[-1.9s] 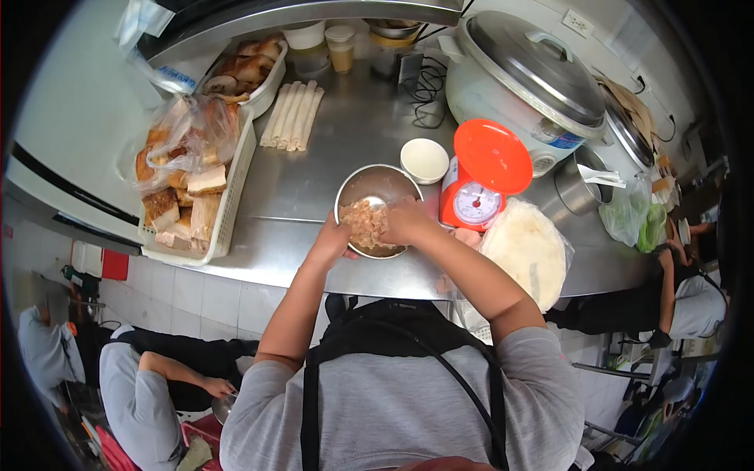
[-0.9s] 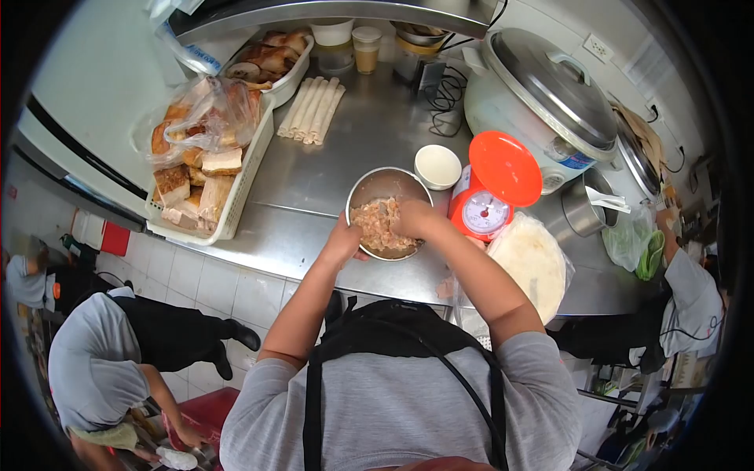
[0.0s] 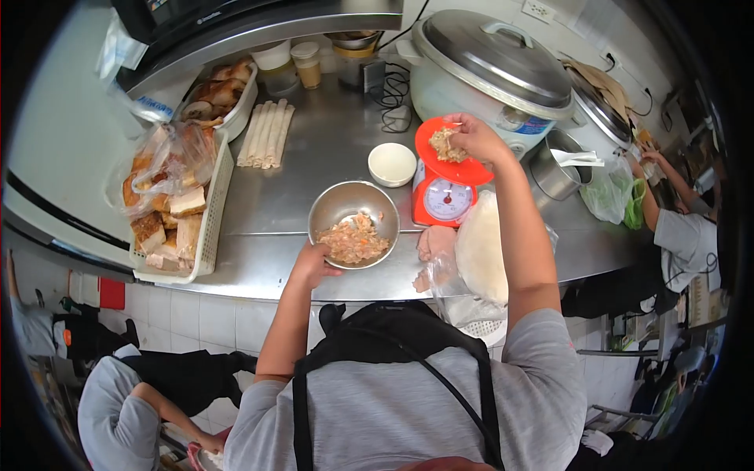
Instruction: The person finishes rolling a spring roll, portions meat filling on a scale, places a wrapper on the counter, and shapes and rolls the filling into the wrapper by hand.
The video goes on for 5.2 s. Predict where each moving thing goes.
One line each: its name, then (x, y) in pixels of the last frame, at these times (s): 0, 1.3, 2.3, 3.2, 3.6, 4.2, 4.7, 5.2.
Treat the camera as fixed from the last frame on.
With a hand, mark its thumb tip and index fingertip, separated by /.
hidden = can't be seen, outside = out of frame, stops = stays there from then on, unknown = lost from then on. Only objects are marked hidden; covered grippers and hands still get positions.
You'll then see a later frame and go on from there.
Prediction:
steel mixing bowl: (353, 225) (316, 225) (370, 242) (357, 239) (306, 228) (256, 222) stops
left hand: (329, 250)/(327, 232) (294, 252)/(300, 248) (342, 258)/(341, 241) (330, 261)/(331, 249) (286, 255)/(292, 252) (252, 257)/(277, 266) (485, 290)/(497, 278) (502, 268)/(498, 269)
right hand: (451, 142)/(442, 123) (521, 147)/(513, 143) (391, 269)/(390, 267) (488, 130)/(479, 125) (533, 170)/(528, 161) (515, 219)/(512, 221) (566, 288)/(570, 285) (550, 331)/(552, 328)

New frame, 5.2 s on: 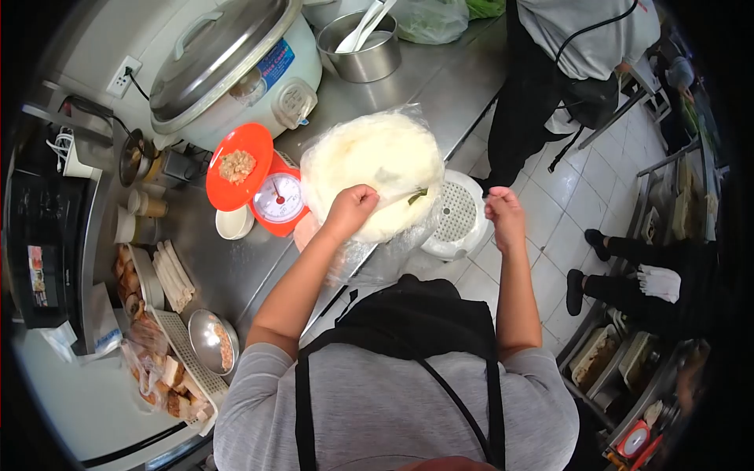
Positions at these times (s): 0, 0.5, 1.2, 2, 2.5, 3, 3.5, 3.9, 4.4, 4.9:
portion of minced meat filling: (237, 166) (237, 166) (237, 166) (237, 166) (237, 166) (237, 166) (237, 166) (233, 167) (223, 265) (261, 314)
thin round spring roll wrapper: (375, 177) (372, 177) (200, 190) (216, 300) (268, 312) (272, 305) stops
left hand: (376, 198)/(375, 202) (380, 195)/(378, 197) (158, 149)/(169, 138) (178, 297)/(181, 297) (279, 340)/(270, 324) (262, 342)/(248, 329) (263, 345)/(248, 333) (263, 346)/(248, 333) (262, 346)/(247, 333) (273, 327)/(244, 309)
right hand: (492, 196)/(491, 192) (412, 195)/(407, 183) (403, 202)/(405, 157) (221, 280)/(216, 266) (289, 270)/(280, 264) (275, 263)/(268, 252) (208, 156)/(224, 127) (225, 176)/(231, 153) (212, 264)/(214, 255) (266, 320)/(258, 291)

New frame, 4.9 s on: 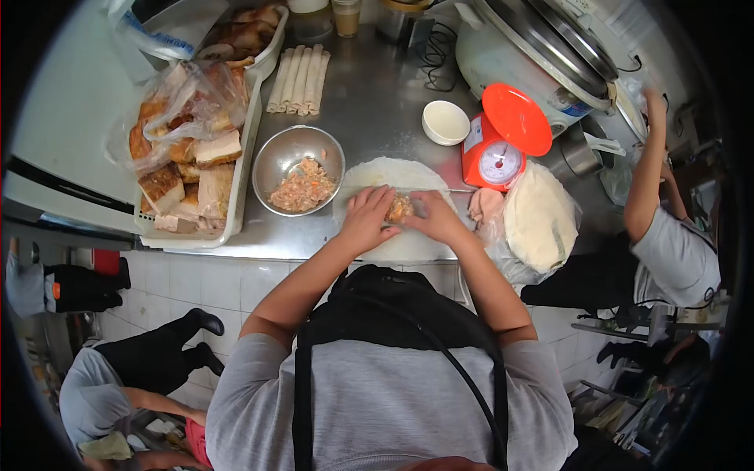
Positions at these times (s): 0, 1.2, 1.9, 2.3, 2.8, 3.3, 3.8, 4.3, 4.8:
portion of minced meat filling: (399, 210) (393, 213) (391, 211) (391, 210) (395, 211) (405, 214) (412, 213) stops
left hand: (394, 230)/(393, 190) (386, 222)/(392, 204) (387, 217)/(394, 200) (383, 212)/(386, 204) (390, 212)/(395, 199) (400, 221)/(404, 207) (412, 222)/(417, 206) (411, 220)/(415, 208) (419, 221)/(422, 208)
right hand: (404, 221)/(413, 191) (397, 220)/(398, 209) (397, 222)/(398, 203) (394, 219)/(396, 207) (396, 218)/(399, 202) (408, 228)/(409, 207) (421, 220)/(425, 211) (417, 224)/(419, 207) (431, 224)/(433, 212)

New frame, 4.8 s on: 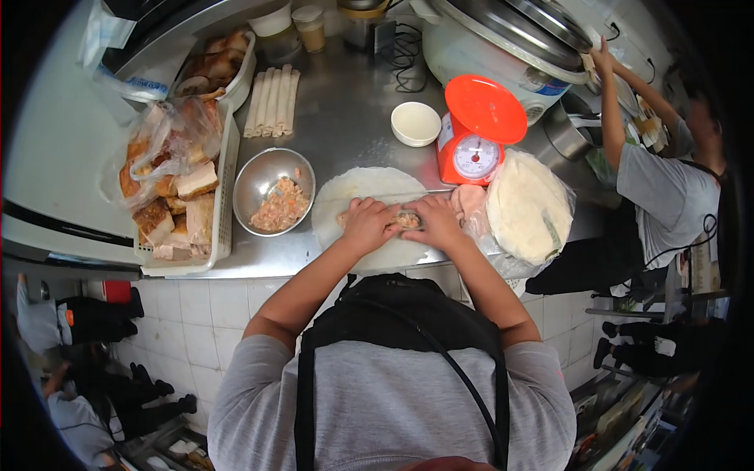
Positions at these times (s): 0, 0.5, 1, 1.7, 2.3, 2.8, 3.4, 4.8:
portion of minced meat filling: (392, 219) (393, 219) (397, 220) (397, 221) (397, 220) (382, 219) (383, 220) (363, 223)
left hand: (396, 227)/(398, 214) (396, 225)/(400, 212) (405, 227)/(409, 209) (412, 227)/(416, 214) (404, 227)/(406, 219) (380, 228)/(383, 213) (381, 230)/(385, 214) (339, 233)/(343, 213)
right hand: (408, 228)/(409, 216) (402, 227)/(403, 216) (416, 226)/(419, 212) (422, 226)/(421, 213) (424, 228)/(423, 213) (393, 227)/(392, 211) (391, 229)/(390, 213) (348, 231)/(346, 217)

